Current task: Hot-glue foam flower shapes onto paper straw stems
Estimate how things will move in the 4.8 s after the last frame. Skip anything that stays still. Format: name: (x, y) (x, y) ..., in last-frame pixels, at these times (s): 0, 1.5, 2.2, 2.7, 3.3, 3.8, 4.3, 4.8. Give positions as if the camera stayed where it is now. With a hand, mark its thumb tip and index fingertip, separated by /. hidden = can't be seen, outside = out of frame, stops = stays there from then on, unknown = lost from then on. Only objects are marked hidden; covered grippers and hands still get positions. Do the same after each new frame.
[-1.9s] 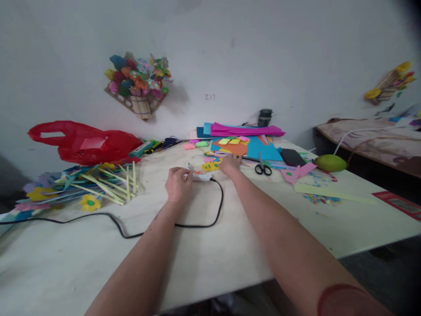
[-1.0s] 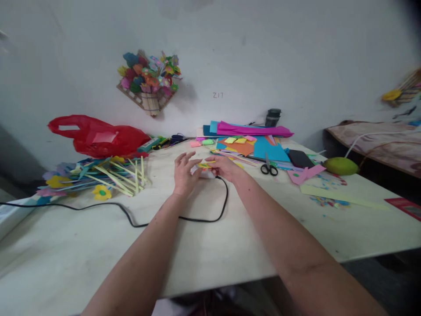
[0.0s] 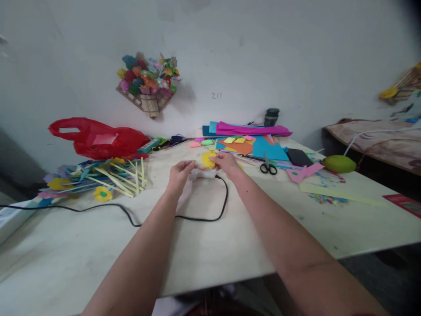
yellow foam flower: (209, 159) hidden (235, 166) stops
right hand: (210, 158)/(214, 162) (233, 162)/(231, 159) unknown

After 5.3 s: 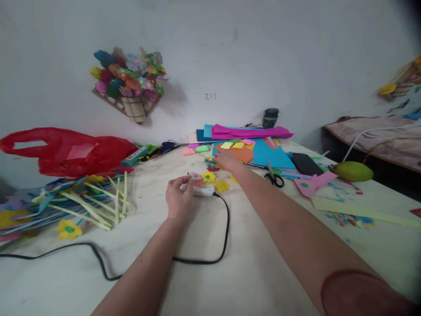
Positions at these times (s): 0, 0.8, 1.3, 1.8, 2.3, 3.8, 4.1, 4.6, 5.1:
pink paper straw: hidden hidden hidden (234, 163) hidden (186, 226) (180, 231) (180, 234) (181, 235)
left hand: (191, 180)/(192, 178) (191, 179)/(192, 178) (193, 180)/(193, 179) (199, 181)/(197, 178) (191, 184)/(190, 181) (183, 184)/(185, 185) (197, 191)/(200, 189) stops
right hand: (218, 161)/(215, 162) (218, 160)/(215, 162) (227, 160)/(221, 159) (247, 170)/(247, 167) unknown

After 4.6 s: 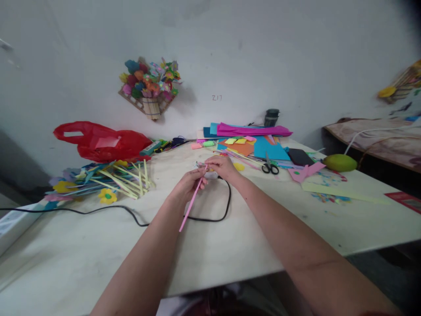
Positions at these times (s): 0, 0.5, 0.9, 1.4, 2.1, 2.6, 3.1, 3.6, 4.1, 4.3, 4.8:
white hot glue gun: (211, 176) (211, 176) (211, 176) (211, 176) (200, 174) (209, 165) (220, 155) (217, 155) (226, 148) (227, 148) (230, 148)
pink foam flower: hidden hidden hidden hidden hidden hidden (206, 160) (199, 162) (198, 163) (200, 163) (208, 163)
left hand: (206, 170)/(209, 170) (205, 170)/(208, 171) (206, 171)/(207, 172) (201, 167)/(201, 169) (187, 164)/(186, 166) (186, 164)/(186, 166) (192, 167)/(190, 169) (192, 166)/(191, 165) (191, 168)/(190, 165) (193, 168)/(193, 166) (194, 168)/(195, 166)
right hand: (208, 164)/(202, 165) (206, 166)/(201, 166) (206, 166)/(202, 167) (207, 164)/(203, 161) (205, 180)/(203, 170) unknown

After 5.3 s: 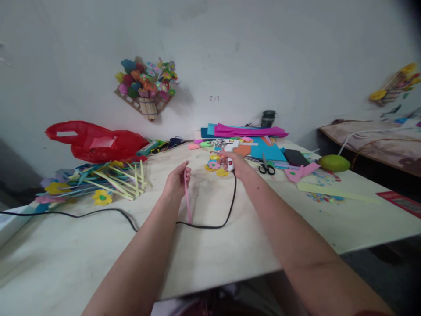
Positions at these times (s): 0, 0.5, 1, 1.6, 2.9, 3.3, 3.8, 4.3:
white hot glue gun: (228, 150) (223, 154) (219, 158) stops
left hand: (187, 164)/(188, 163) (191, 163)/(191, 164) (196, 166)/(195, 168) stops
right hand: (220, 152)/(221, 154) (216, 156)/(215, 162) (213, 159)/(215, 167) (212, 161)/(218, 170) (211, 162)/(218, 170) (211, 162)/(218, 169) (211, 164)/(218, 171) (212, 160)/(219, 168)

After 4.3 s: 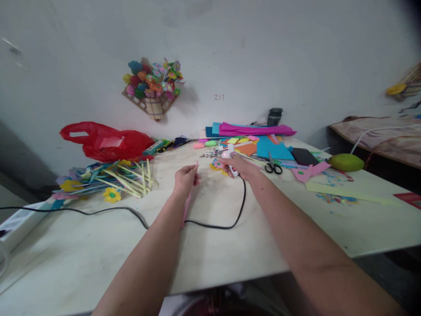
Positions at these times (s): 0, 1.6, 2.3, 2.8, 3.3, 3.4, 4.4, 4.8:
white hot glue gun: (226, 156) (199, 172) (210, 176) stops
yellow foam flower: hidden hidden (240, 166) (242, 164) (227, 156) (221, 154) hidden hidden
left hand: (200, 165)/(199, 168) (191, 157)/(191, 157) (204, 163)/(203, 166) (205, 164)/(204, 166) stops
right hand: (218, 159)/(224, 167) (202, 177)/(200, 171) (244, 164)/(247, 164) (242, 166)/(247, 164) (229, 156)/(229, 156) (224, 156)/(224, 154) (264, 154)/(259, 153) (265, 157)/(268, 155)

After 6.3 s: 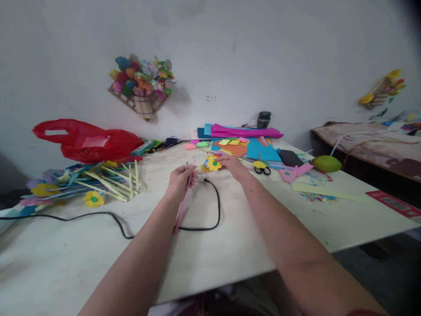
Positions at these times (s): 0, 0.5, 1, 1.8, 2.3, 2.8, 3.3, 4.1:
yellow foam flower: (214, 164) (210, 162) (204, 160) (197, 162) (196, 163) (195, 164) (194, 166) (195, 162)
right hand: (219, 163)/(214, 160) (213, 164)/(211, 162) (207, 160)/(208, 164) (202, 163)/(199, 166) (201, 164)/(197, 165) (200, 165)/(196, 166) (200, 167)/(194, 166) (203, 168)/(196, 160)

